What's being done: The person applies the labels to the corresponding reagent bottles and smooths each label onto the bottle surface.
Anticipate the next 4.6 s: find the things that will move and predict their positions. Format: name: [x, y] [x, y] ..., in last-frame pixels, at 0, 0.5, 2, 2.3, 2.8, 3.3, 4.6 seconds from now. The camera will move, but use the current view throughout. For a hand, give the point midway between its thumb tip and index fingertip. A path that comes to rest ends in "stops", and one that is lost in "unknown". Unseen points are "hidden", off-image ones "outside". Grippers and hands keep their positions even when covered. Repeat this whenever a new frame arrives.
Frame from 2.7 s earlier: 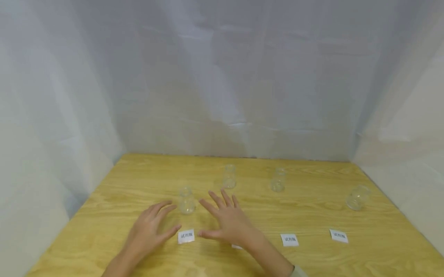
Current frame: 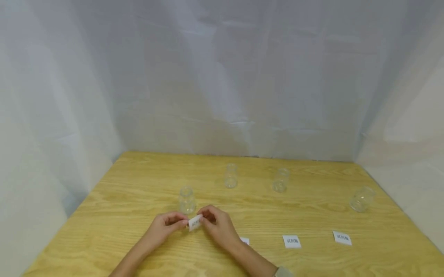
blank label backing paper: hidden hidden hidden hidden [186, 220] [181, 219] [166, 221]
left hand: [184, 219] [183, 219] [185, 224] [185, 223] [179, 216] [172, 211] [156, 214]
right hand: [194, 214] [193, 215] [187, 223] [188, 223] [192, 217] [193, 216] [197, 215]

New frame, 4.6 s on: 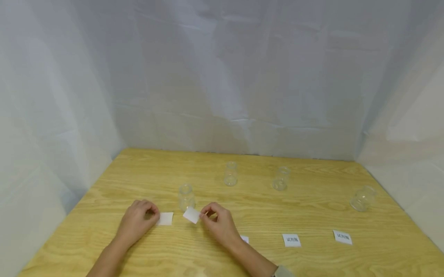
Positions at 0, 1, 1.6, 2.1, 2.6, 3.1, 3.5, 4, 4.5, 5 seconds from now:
white printed label: [191, 215] [193, 215] [195, 216] [194, 217] [195, 212] [194, 213] [189, 209] [187, 207] stops
left hand: [155, 212] [179, 212] [190, 218] [191, 218] [185, 213] [184, 209] [179, 208] [176, 207] stops
right hand: [197, 213] [197, 212] [196, 213] [193, 213] [198, 207] [196, 208] [192, 207] [190, 204] stops

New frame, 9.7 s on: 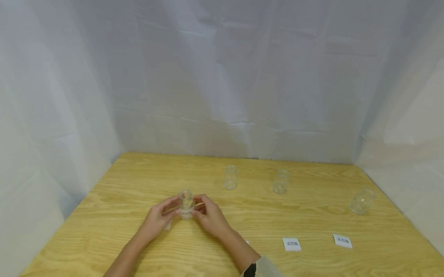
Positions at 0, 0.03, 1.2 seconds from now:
right hand: [188, 203] [188, 203] [195, 196]

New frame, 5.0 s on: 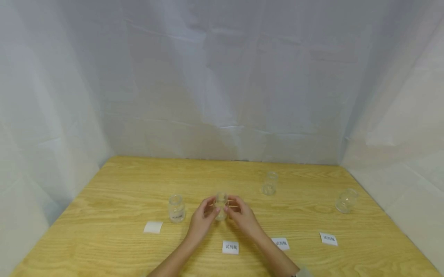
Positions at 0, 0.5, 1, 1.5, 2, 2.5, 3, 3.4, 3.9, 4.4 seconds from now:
white printed label: [230, 247] [230, 247] [230, 247] [231, 247] [231, 246] [231, 246] [230, 244] [233, 240] stops
left hand: [213, 199] [212, 200] [216, 221] [221, 242] [220, 242] [221, 242] [221, 241] [222, 234] [222, 236] [223, 238]
right hand: [220, 199] [220, 200] [229, 220] [228, 241] [227, 242] [227, 242] [227, 238] [230, 232] stops

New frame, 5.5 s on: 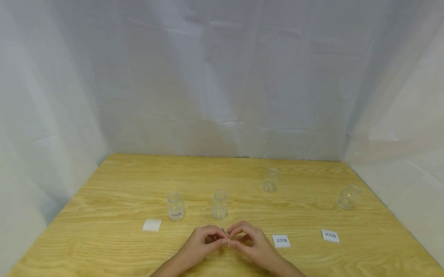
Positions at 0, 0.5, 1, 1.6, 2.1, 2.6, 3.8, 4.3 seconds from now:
white printed label: [228, 236] [229, 234] [231, 228] [235, 222] [236, 223] [236, 223] [233, 227] [233, 229]
blank label backing paper: hidden [225, 230] [223, 229] [217, 222] [216, 240] [215, 242] [221, 242] [221, 242]
left hand: [222, 237] [219, 232] [213, 223] [205, 219] [203, 231] [201, 231] [227, 230] [225, 227]
right hand: [224, 237] [227, 230] [231, 225] [238, 219] [238, 220] [238, 220] [230, 224] [231, 222]

